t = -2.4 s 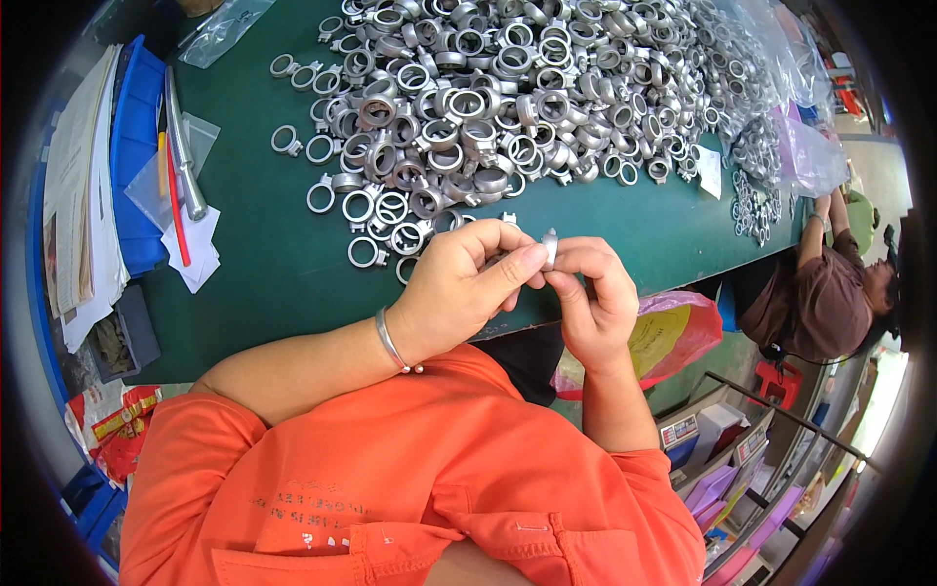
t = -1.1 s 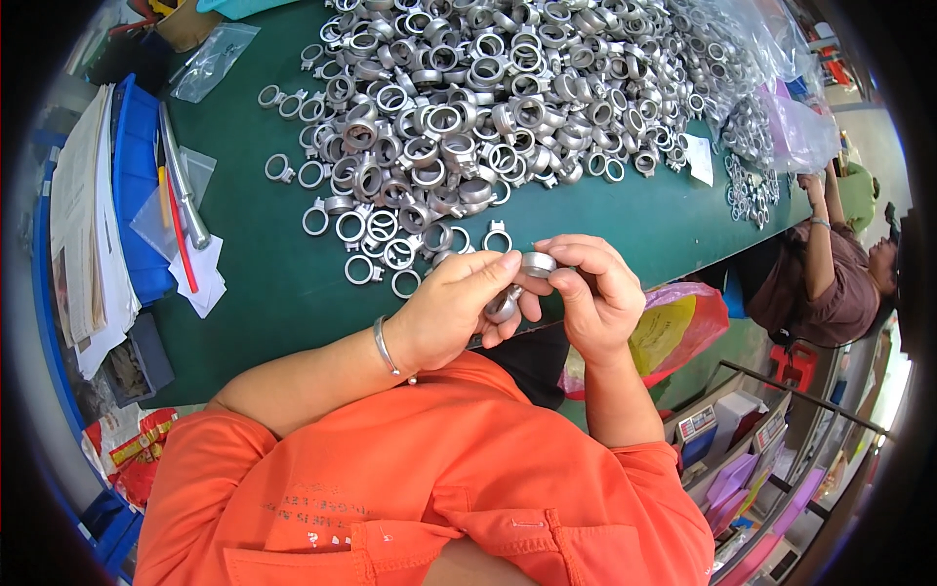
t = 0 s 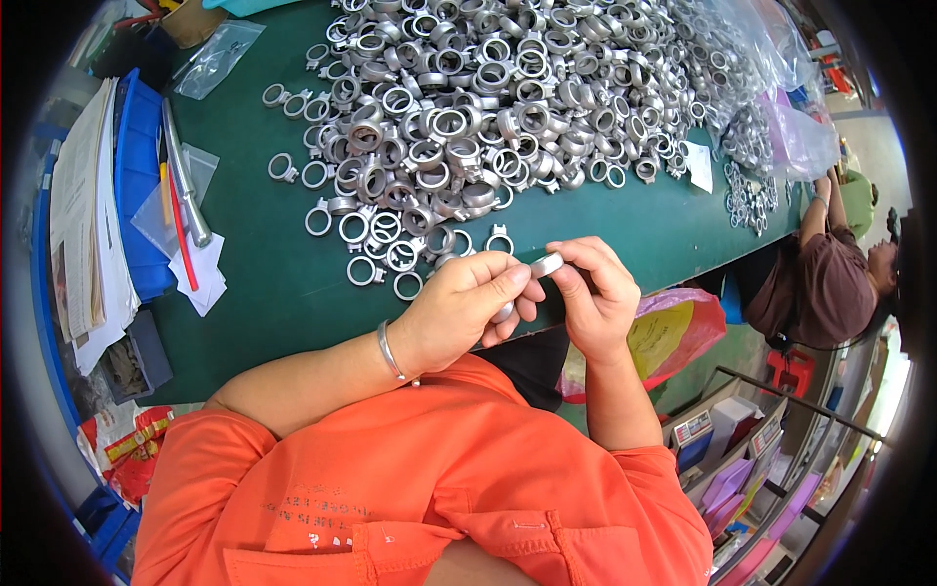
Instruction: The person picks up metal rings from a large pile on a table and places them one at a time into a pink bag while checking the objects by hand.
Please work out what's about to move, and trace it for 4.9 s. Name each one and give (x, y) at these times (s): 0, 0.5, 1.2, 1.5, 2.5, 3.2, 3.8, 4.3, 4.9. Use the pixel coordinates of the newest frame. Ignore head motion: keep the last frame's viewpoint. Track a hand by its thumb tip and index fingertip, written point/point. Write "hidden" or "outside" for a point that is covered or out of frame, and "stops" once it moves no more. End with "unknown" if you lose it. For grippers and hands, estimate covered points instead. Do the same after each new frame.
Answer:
silver metal ring: (546, 265) (634, 187) hidden hidden hidden hidden hidden hidden hidden
bunch of metal rings: (502, 311) (502, 279) (503, 239) (516, 249) (516, 296) (436, 307) (447, 305) (452, 329) (432, 317)
silver metal ring: (499, 243) (499, 243) (499, 243) (499, 243) (499, 243) (486, 297) (501, 301) hidden hidden
silver metal ring: hidden hidden hidden hidden hidden (449, 268) (449, 268) (463, 276) (466, 305)
left hand: (520, 265)/(534, 296) (520, 295)/(537, 262) (487, 220)/(504, 179) (501, 227)/(522, 196) (501, 247)/(529, 270) (476, 312)/(479, 307) (462, 299)/(471, 300) (482, 344)/(480, 344) (472, 327)/(469, 312)
right hand: (551, 265)/(555, 247) (636, 179)/(628, 163) (531, 247)/(531, 234) (504, 276)/(516, 266) (532, 320)/(548, 288) (498, 306)/(500, 303) (504, 323)/(522, 288) (481, 291)/(486, 280) (478, 323)/(487, 307)

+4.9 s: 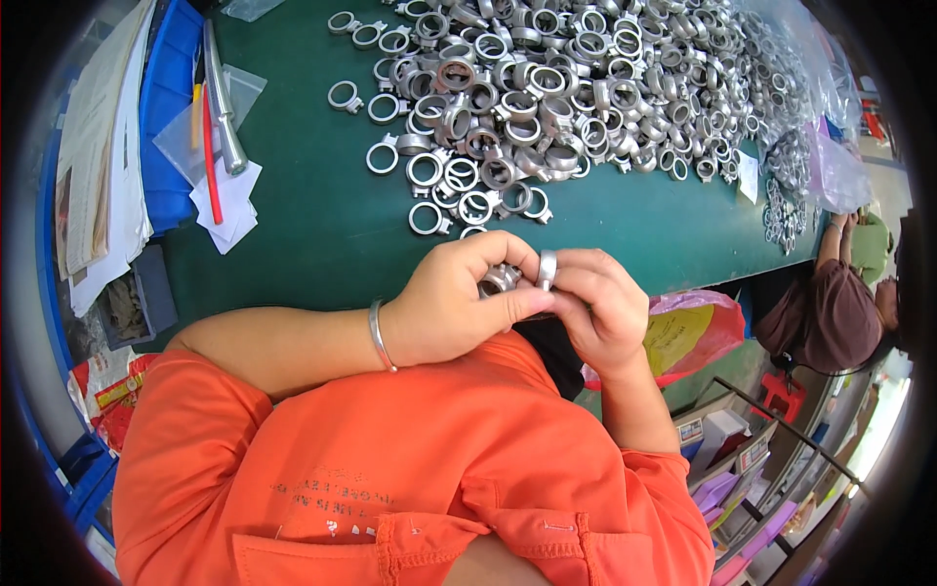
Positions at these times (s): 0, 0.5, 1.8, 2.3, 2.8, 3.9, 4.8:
bunch of metal rings: (499, 278) (503, 292) (497, 279) (500, 269) (509, 286) (506, 295) (489, 311)
silver metal ring: (546, 270) (535, 299) hidden hidden hidden hidden hidden
silver metal ring: (514, 196) (514, 196) (559, 259) (561, 256) hidden hidden hidden
silver metal ring: (534, 204) (534, 204) (534, 204) (534, 204) (552, 224) (567, 269) (672, 190)
left hand: (542, 294)/(539, 279) (519, 239)/(538, 265) (536, 286)/(541, 268) (536, 277)/(538, 274) (536, 304)/(534, 298) (534, 300)/(531, 298) (524, 270)/(521, 298)
right hand: (541, 293)/(556, 276) (546, 326)/(554, 304) (558, 291)/(568, 264) (560, 280)/(565, 266) (556, 245)/(564, 230) (562, 291)/(603, 246) (686, 195)/(670, 173)

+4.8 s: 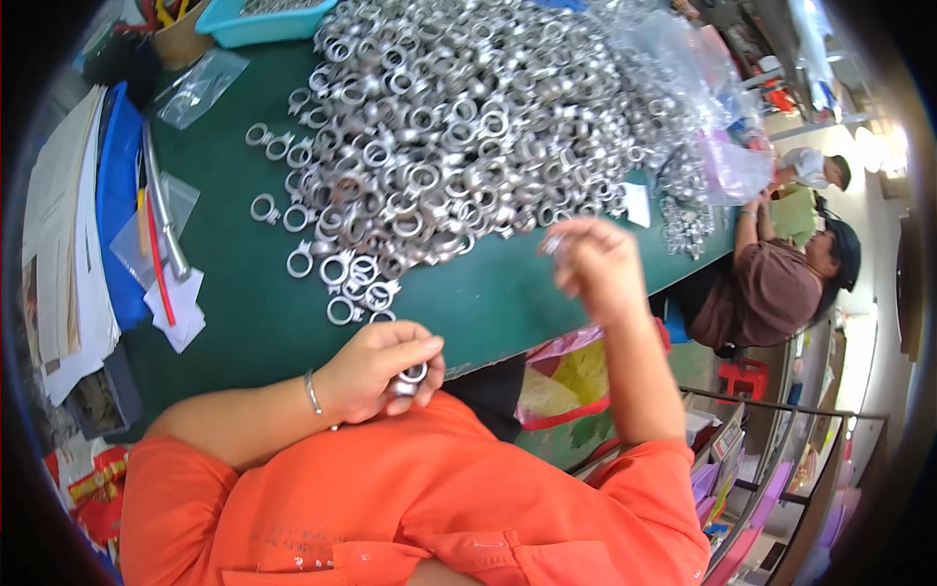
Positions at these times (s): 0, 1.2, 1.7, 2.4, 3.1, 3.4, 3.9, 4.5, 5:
bunch of metal rings: (408, 378) (406, 336) (408, 346) (403, 343) (414, 347) (404, 340) (404, 339) (415, 369) (414, 348)
silver metal ring: hidden (468, 297) (455, 332) (469, 327) hidden hidden hidden hidden hidden
silver metal ring: hidden (483, 261) (483, 261) (483, 261) (491, 281) (450, 335) (459, 329) hidden hidden
silver metal ring: hidden hidden (454, 258) (454, 258) (454, 258) (454, 258) (454, 258) (454, 244) (455, 324)
left hand: (431, 339)/(433, 363) (443, 341)/(443, 334) (444, 353)/(446, 345) (443, 339)/(443, 347) (440, 345)/(442, 345) (446, 345)/(444, 341) (439, 347)/(440, 338) (430, 329)/(438, 336) (443, 337)/(449, 334)
right hand: (568, 244)/(552, 229) (467, 293)/(479, 282) (476, 325)/(451, 309) (467, 350)/(491, 312) (484, 302)/(489, 291) (451, 348)/(460, 341) (475, 342)/(482, 304) (467, 250)/(465, 239) (451, 346)/(459, 324)

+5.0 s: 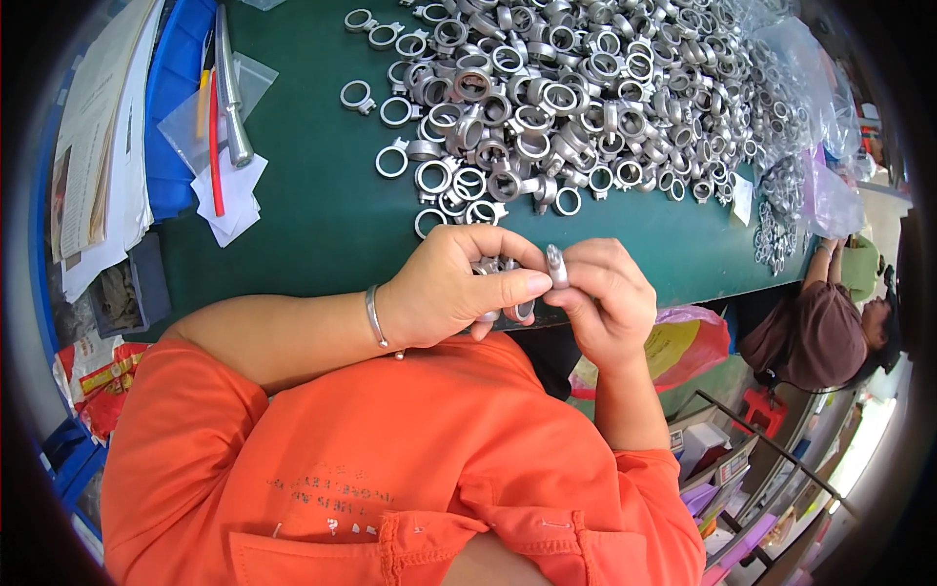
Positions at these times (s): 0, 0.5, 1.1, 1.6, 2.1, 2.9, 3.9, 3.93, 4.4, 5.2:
bunch of metal rings: (502, 286) (496, 295) (514, 302) (510, 297) (507, 307) (513, 300) (663, 296) (675, 312) (609, 328) hidden
silver metal ring: (556, 268) (554, 282) (552, 298) hidden hidden hidden hidden hidden hidden hidden
silver metal ring: (567, 201) (567, 201) (567, 201) (579, 232) (580, 257) (570, 272) hidden hidden hidden hidden
left hand: (540, 281)/(544, 278) (529, 297)/(531, 282) (520, 260)/(551, 275) (517, 269)/(541, 282) (517, 270)/(540, 274) (538, 290)/(544, 276) (629, 281)/(651, 276) (616, 270)/(638, 265) (435, 191)/(432, 172) (565, 206)/(583, 184)
right hand: (542, 292)/(559, 270) (561, 292)/(558, 246) (607, 267)/(600, 260) (581, 253)/(589, 243) (573, 277)/(582, 264) (568, 297)/(594, 263) (693, 281)/(683, 264) (701, 300)/(694, 284) (626, 316)/(620, 316) (544, 258)/(590, 204)

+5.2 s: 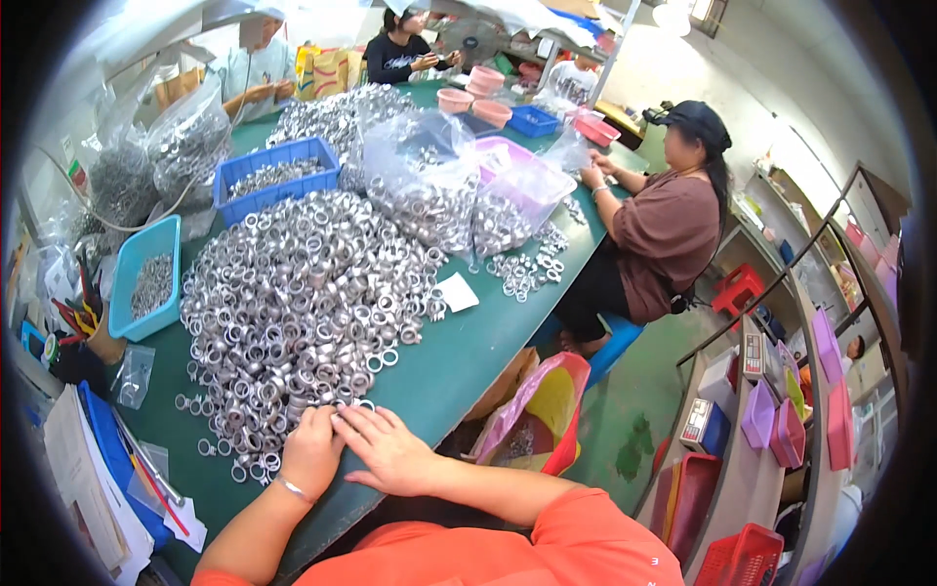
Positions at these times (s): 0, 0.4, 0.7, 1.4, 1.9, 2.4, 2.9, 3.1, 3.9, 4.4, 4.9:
silver metal ring: hidden hidden hidden hidden hidden hidden (373, 461) (365, 467) (374, 468) (360, 488) (334, 476)
silver metal ring: hidden hidden hidden hidden hidden hidden (353, 433) (353, 433) (353, 433) (353, 433) (360, 457)
left hand: (341, 432)/(333, 414) (322, 445)/(321, 433) (332, 445)/(327, 434) (320, 442)/(316, 432) (323, 438)/(320, 429) (336, 450)/(334, 439) (365, 477)/(370, 473) (365, 483)/(363, 475) (359, 476)/(364, 474) (343, 463)/(369, 470) (350, 466)/(358, 468)
right hand: (353, 468)/(338, 423) (356, 438)/(344, 419) (358, 433)/(354, 414) (358, 455)/(358, 443) (366, 450)/(366, 439) (408, 419)/(403, 408) (387, 473)/(386, 466) (378, 465)/(371, 459) (385, 470)/(377, 447) (377, 474)/(368, 459) (374, 466)/(371, 458)

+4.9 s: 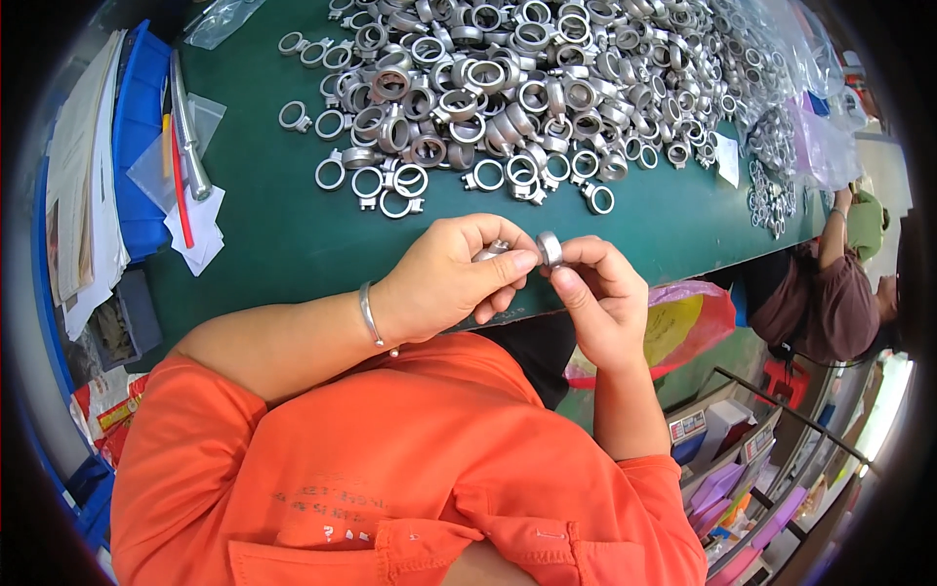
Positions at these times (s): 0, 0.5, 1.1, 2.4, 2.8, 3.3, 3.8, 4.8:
silver metal ring: (492, 252) (493, 270) (484, 251) (491, 254) (490, 268) (487, 253) (487, 255) (478, 233)
silver metal ring: (599, 199) (599, 199) (599, 199) (560, 254) (553, 268) (571, 263) hidden hidden
silver metal ring: hidden hidden hidden (585, 165) (585, 165) (585, 165) (576, 177) (551, 242)
left hand: (531, 257)/(533, 263) (529, 276)/(534, 273) (521, 258)/(521, 251) (539, 267)/(538, 264) (533, 281)/(536, 276) (529, 258)/(532, 265) (528, 244)/(527, 252) (527, 235)/(529, 235)
right hand: (554, 273)/(558, 261) (550, 279)/(557, 232) (552, 288)/(575, 241) (552, 274)/(565, 263) (583, 244)/(561, 230) (574, 289)/(598, 244) (574, 189)/(577, 164) (545, 269)/(578, 249)

